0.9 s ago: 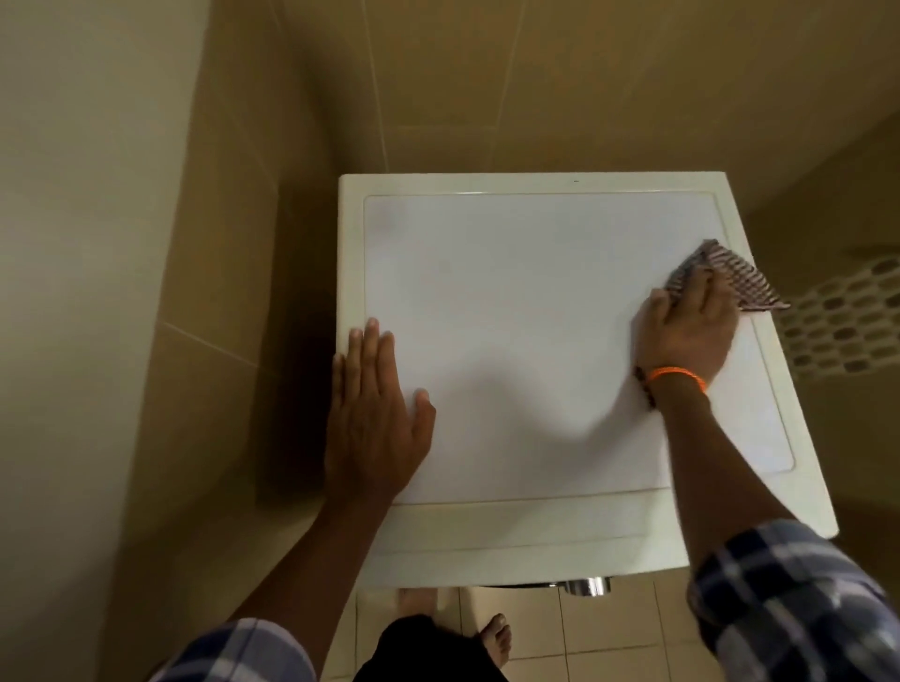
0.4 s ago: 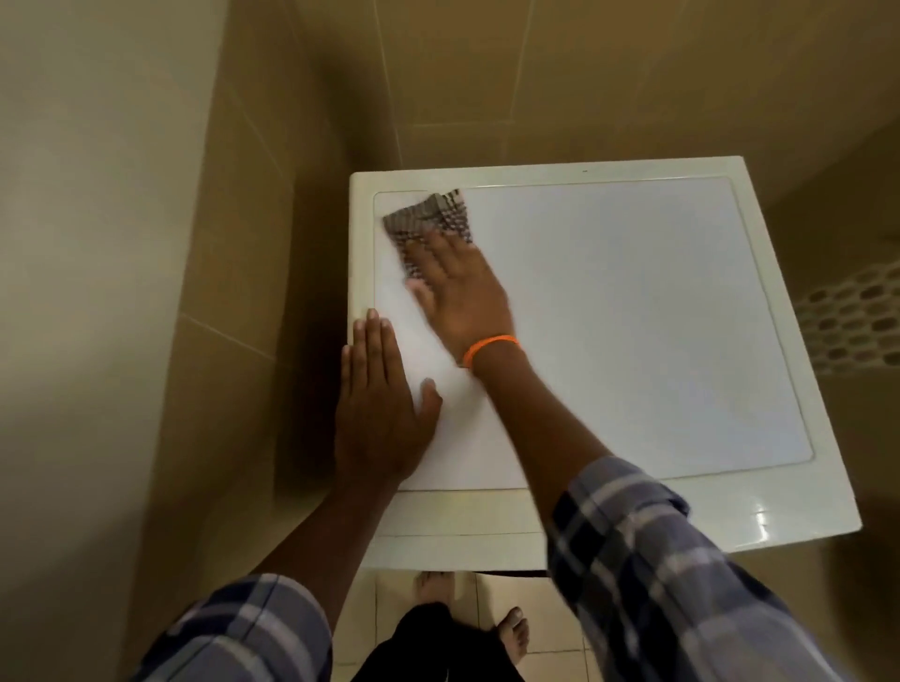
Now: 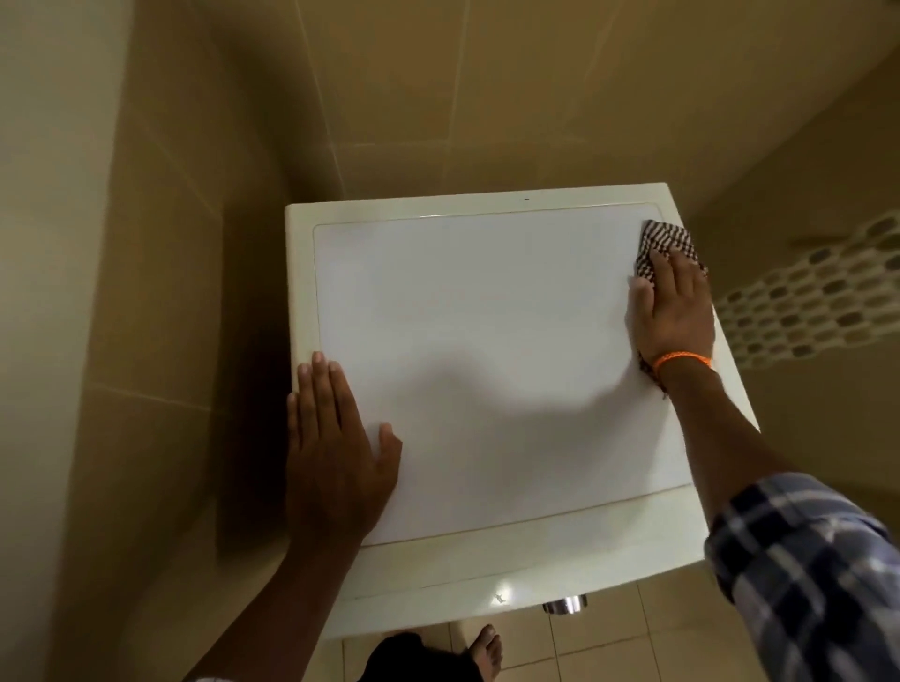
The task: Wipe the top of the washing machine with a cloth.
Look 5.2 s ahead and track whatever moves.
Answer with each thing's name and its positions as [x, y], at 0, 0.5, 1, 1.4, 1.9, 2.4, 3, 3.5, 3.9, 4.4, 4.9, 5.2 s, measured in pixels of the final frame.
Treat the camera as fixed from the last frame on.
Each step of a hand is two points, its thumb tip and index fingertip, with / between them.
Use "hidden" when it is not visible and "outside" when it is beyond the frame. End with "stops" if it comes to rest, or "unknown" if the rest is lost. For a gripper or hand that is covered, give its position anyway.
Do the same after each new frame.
checkered cloth: [669, 255] [317, 243] [650, 200] [518, 204] [411, 203] [663, 233] [491, 372] [668, 489] [555, 576] [640, 651] outside outside
left hand: [379, 422]/[327, 367] [387, 430]/[331, 376] [383, 424]/[327, 369] [382, 421]/[326, 365] [380, 423]/[326, 367] [380, 423]/[326, 365] [374, 427]/[352, 381] [440, 492]/[445, 467] [544, 563]/[541, 514] [656, 648]/[637, 609] outside outside
right hand: [647, 279]/[664, 258] [279, 302]/[290, 255] [613, 218]/[634, 199] [472, 215]/[497, 195] [394, 238]/[398, 202] [627, 249]/[652, 231] [459, 424]/[474, 380] [601, 500]/[632, 472] [590, 525]/[567, 532] [731, 586]/[659, 615] outside outside

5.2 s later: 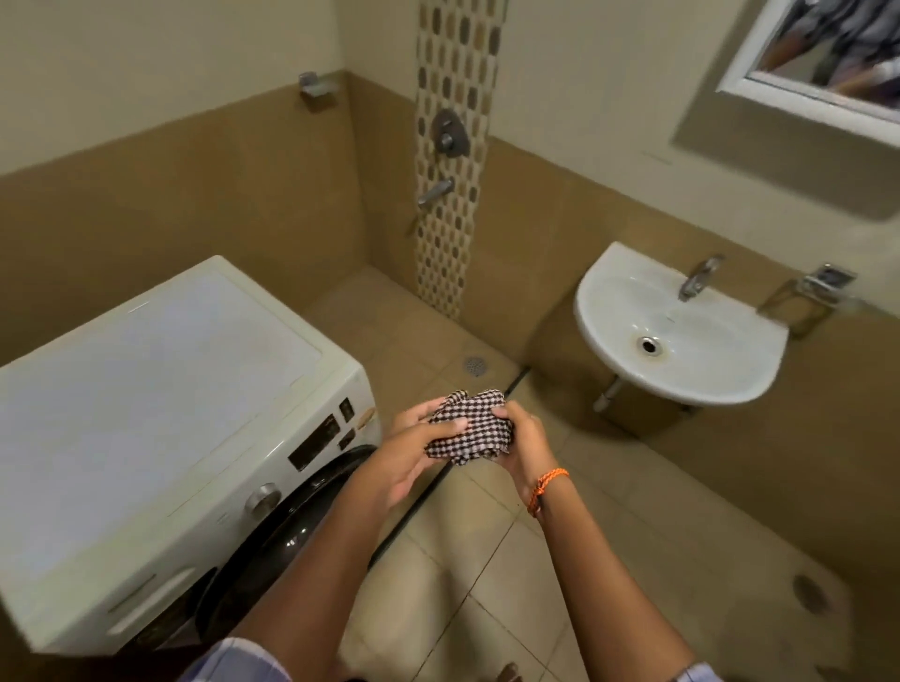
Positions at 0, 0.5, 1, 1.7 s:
checkered cloth: [470, 427] [684, 370] [780, 310] [840, 285]
left hand: [465, 427]/[458, 403] [667, 370]/[667, 359] [767, 301]/[770, 298] [824, 283]/[812, 266]
right hand: [490, 412]/[480, 409] [709, 368]/[703, 369] [803, 317]/[805, 317] [863, 280]/[873, 291]

